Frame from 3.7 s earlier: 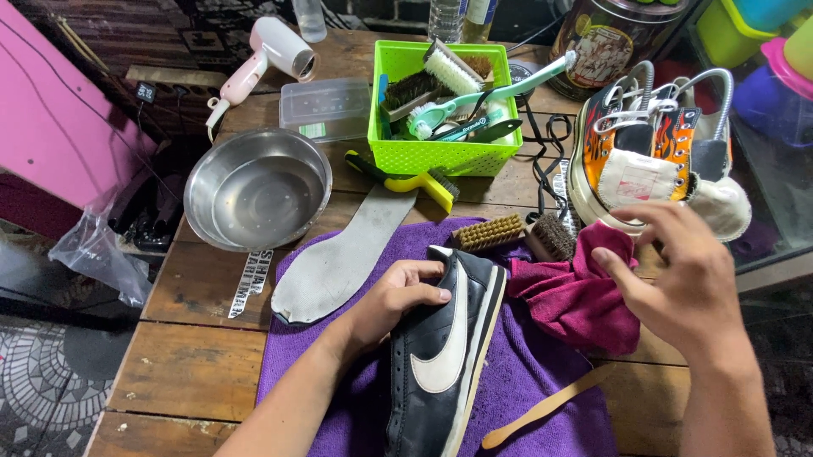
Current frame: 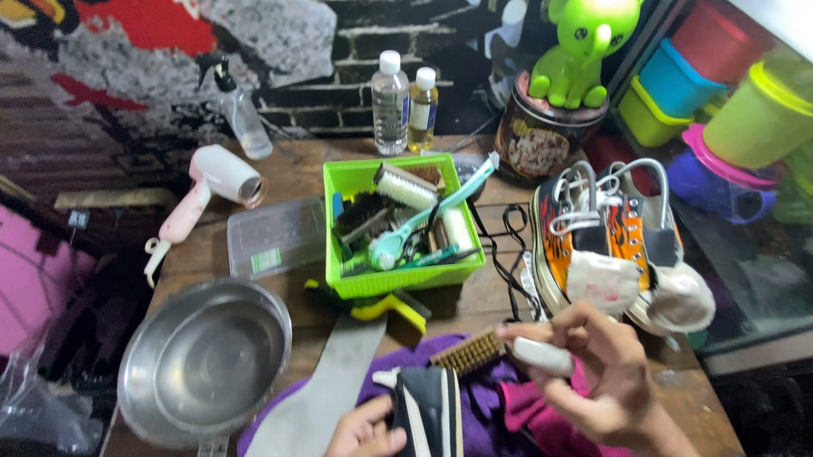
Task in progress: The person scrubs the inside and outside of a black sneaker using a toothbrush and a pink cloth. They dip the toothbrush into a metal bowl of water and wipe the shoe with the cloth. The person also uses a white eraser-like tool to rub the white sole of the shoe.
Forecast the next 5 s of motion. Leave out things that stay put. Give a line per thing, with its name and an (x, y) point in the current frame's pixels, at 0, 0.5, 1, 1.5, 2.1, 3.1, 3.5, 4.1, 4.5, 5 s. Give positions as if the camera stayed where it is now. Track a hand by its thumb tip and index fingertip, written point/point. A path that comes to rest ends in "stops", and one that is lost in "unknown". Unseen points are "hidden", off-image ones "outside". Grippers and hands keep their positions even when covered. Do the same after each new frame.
black sneaker with white swoosh: (426, 425) outside outside outside outside outside outside outside outside outside
white eraser block: (542, 357) (531, 412) (519, 392) (531, 406) (502, 425) (492, 439) outside outside outside outside
left hand: (406, 433)/(425, 398) (404, 443)/(425, 425) (415, 423)/(422, 404) (420, 441)/(433, 431) outside/(455, 449) (442, 454)/outside (449, 453)/outside (447, 446)/outside stops
right hand: (536, 376)/(555, 354) (508, 378)/(507, 423) (502, 400)/(499, 373) (534, 366)/(506, 393) (495, 435)/(492, 392) (489, 435)/(479, 412) outside outside outside outside

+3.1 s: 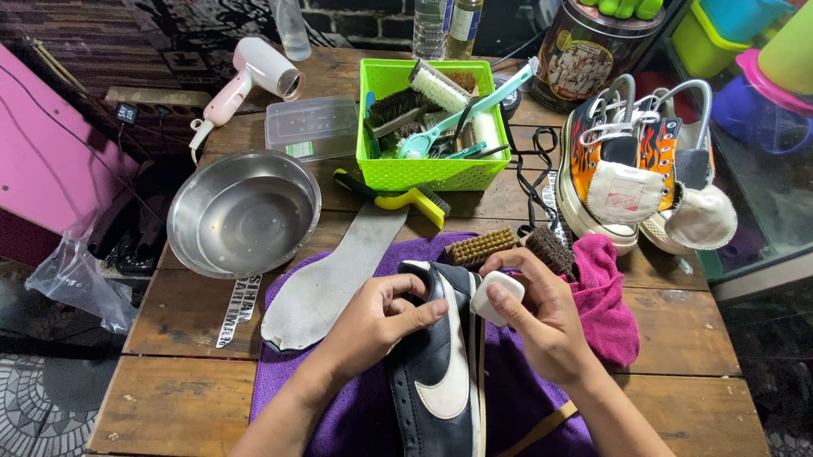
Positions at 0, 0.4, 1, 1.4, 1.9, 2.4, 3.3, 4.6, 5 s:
white eraser block: (497, 296) (485, 323) (481, 344) (474, 351) (475, 353) (477, 344) hidden (477, 343) (474, 373)
left hand: (448, 307)/(418, 314) (455, 306)/(415, 338) (453, 303)/(415, 336) (452, 304)/(418, 335) (454, 308)/(420, 339) (455, 308)/(429, 341) (455, 312)/(417, 344) (449, 314)/(421, 332) (463, 322)/(430, 338)
right hand: (494, 289)/(487, 275) (472, 315)/(467, 307) (466, 335)/(463, 335) (455, 336)/(453, 337) (453, 337)/(453, 345) (451, 334)/(453, 338) (443, 386)/(445, 394) (462, 330)/(455, 320) (446, 367)/(441, 358)

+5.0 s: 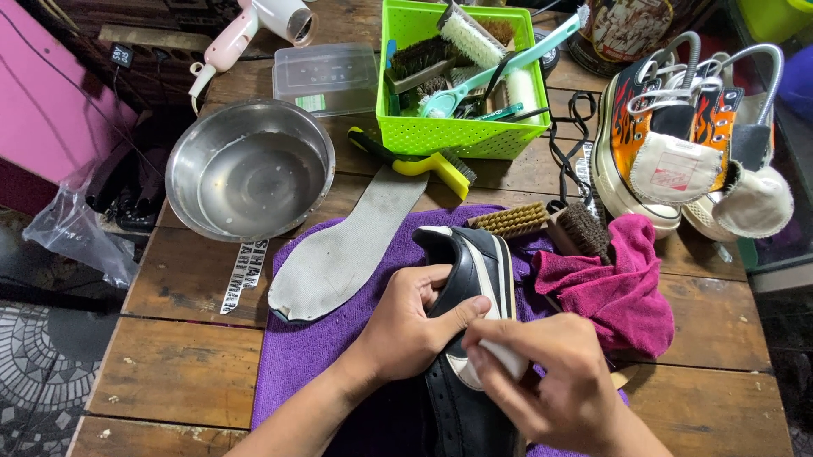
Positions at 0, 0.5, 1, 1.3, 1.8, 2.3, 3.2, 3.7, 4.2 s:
black sneaker with white swoosh: (467, 353) (476, 355) (478, 356) (481, 326) (474, 291) (467, 280) (462, 292) stops
white eraser block: (502, 359) (509, 363) (517, 360) (600, 283) (581, 273) (539, 282) (509, 289) (509, 277) (509, 266)
left hand: (488, 302)/(452, 317) (494, 302)/(440, 320) (494, 302)/(446, 332) (469, 281)/(407, 332) (469, 279)/(445, 259) (467, 267)/(460, 278) (470, 307)/(478, 302) (472, 303)/(483, 286) (473, 300)/(482, 296)
right hand: (471, 351)/(465, 341) (477, 357)/(475, 349) (491, 356)/(485, 348) (604, 274)/(578, 254) (573, 274)/(574, 251) (536, 284)/(535, 262) (482, 293)/(490, 281) (482, 282)/(497, 269) (485, 268)/(496, 261)

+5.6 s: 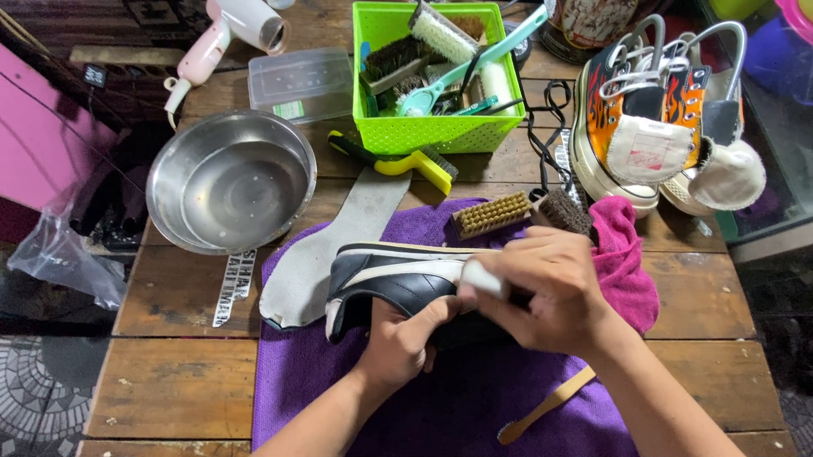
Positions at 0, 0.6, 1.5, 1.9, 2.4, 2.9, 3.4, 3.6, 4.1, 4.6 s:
white eraser block: (484, 281) (484, 294) (513, 251) (489, 266) (484, 268) (479, 272) (480, 286) (480, 280) (489, 237) (532, 227)
left hand: (465, 301)/(464, 292) (456, 301)/(463, 298) (456, 299)/(463, 297) (460, 299)/(469, 283) (457, 292)/(461, 279) (455, 290)/(457, 285) (452, 288)/(459, 286) (455, 289)/(456, 295) (463, 292)/(453, 312) (458, 295)/(453, 311)
right hand: (460, 292)/(470, 267) (458, 313)/(467, 295) (515, 254)/(494, 241) (486, 273)/(479, 249) (477, 276)/(474, 256) (471, 283)/(466, 258) (470, 298)/(467, 275) (471, 294)/(461, 274) (479, 250)/(482, 227) (539, 219)/(512, 220)

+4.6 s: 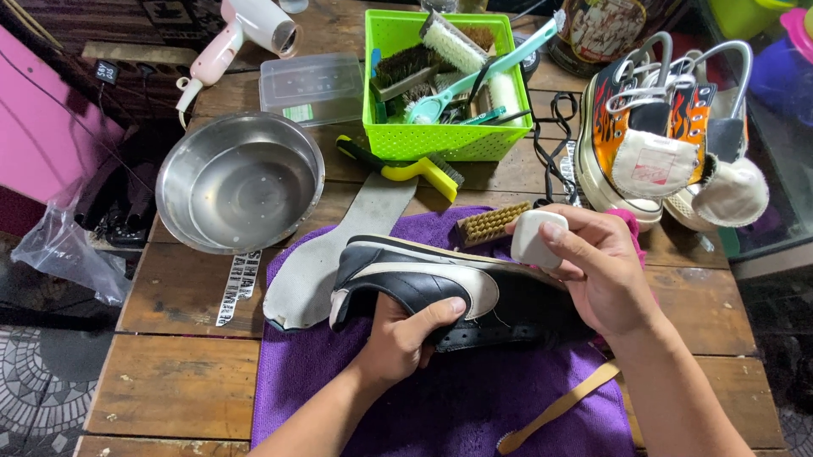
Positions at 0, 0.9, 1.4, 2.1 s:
white eraser block: (537, 237) (497, 268) (494, 300) (490, 282)
left hand: (463, 303)/(457, 318) (460, 300)/(467, 300) (459, 304)/(475, 293) (460, 302)/(463, 307)
right hand: (545, 230)/(517, 229) (488, 267)/(478, 244) (476, 295)/(464, 282) (474, 273)/(466, 261)

